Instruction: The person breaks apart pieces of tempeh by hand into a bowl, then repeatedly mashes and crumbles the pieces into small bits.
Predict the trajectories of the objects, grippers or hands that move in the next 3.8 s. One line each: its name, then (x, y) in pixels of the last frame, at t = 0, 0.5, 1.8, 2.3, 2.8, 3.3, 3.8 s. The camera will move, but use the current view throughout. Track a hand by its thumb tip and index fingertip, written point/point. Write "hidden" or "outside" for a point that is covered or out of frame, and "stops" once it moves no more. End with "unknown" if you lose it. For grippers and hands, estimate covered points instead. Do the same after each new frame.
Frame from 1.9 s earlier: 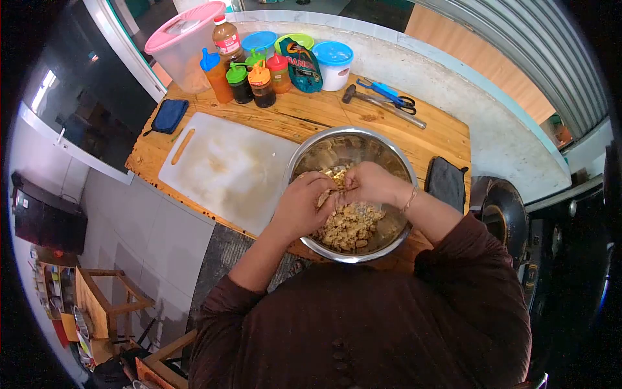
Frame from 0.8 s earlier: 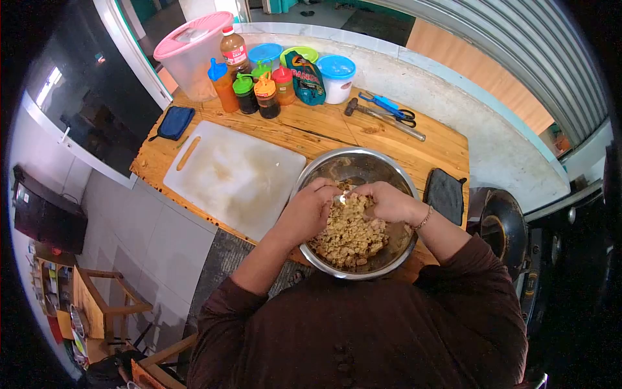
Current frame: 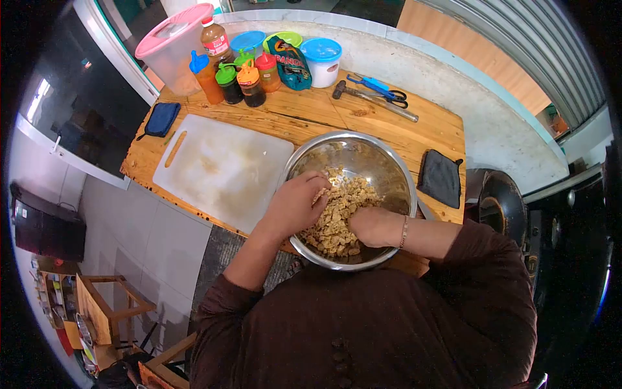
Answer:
crumbled tempeh pieces: (338, 216) (345, 222) (345, 223) (331, 236) (337, 229) (338, 230) (337, 237)
left hand: (325, 197)/(326, 187) (330, 199)/(331, 187) (321, 205)/(321, 199) (314, 199)/(325, 188) (320, 203)/(326, 191) (323, 209)/(327, 198) (319, 204)/(320, 193)
right hand: (364, 238)/(366, 233) (349, 201)/(340, 199) (351, 198)/(361, 172) (304, 214)/(303, 203) (347, 210)/(344, 200) (345, 198)/(354, 194) (318, 224)/(320, 217)

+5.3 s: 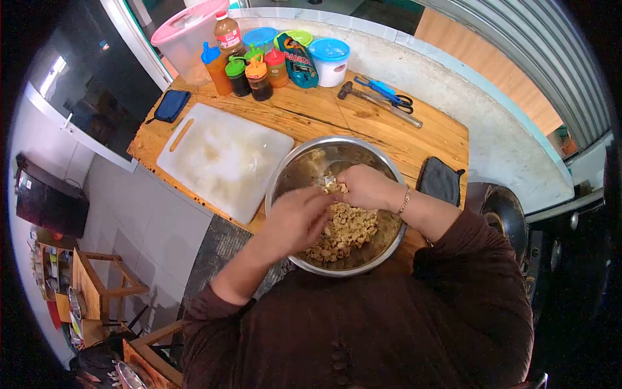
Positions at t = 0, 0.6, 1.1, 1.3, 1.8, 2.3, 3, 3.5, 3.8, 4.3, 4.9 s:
crumbled tempeh pieces: (344, 228) (316, 220) (329, 227) (330, 234) (323, 225) (328, 235) (318, 230) stops
left hand: (329, 214)/(329, 202) (301, 183)/(304, 169) (307, 221)/(305, 211) (300, 212)/(298, 205) (303, 193)/(300, 189) (299, 181)/(304, 172) (306, 190)/(306, 184) (310, 198)/(308, 190) (309, 203)/(308, 193) (302, 204)/(297, 203) (302, 208)/(298, 202)
right hand: (335, 202)/(345, 193) (339, 231)/(334, 221) (308, 209)/(303, 187) (310, 235)/(310, 224) (333, 210)/(345, 201) (305, 242)/(300, 230) (341, 220)/(332, 202) (325, 213)/(334, 219) (327, 203)/(329, 217) (339, 209)/(332, 214) (339, 212)/(342, 211)

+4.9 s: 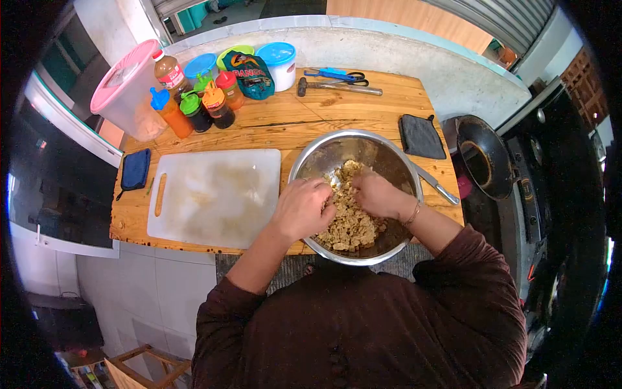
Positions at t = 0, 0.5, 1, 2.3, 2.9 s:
crumbled tempeh pieces: (348, 220) (348, 226) (347, 227) (365, 219) (364, 220)
left hand: (329, 205)/(322, 202) (329, 200)/(325, 197) (330, 197)/(324, 195) (348, 190)/(340, 183) (336, 198)/(334, 190)
right hand: (355, 195)/(357, 193) (327, 193)/(325, 186) (341, 196)/(340, 194) (359, 188)/(352, 185) (354, 196)/(342, 197)

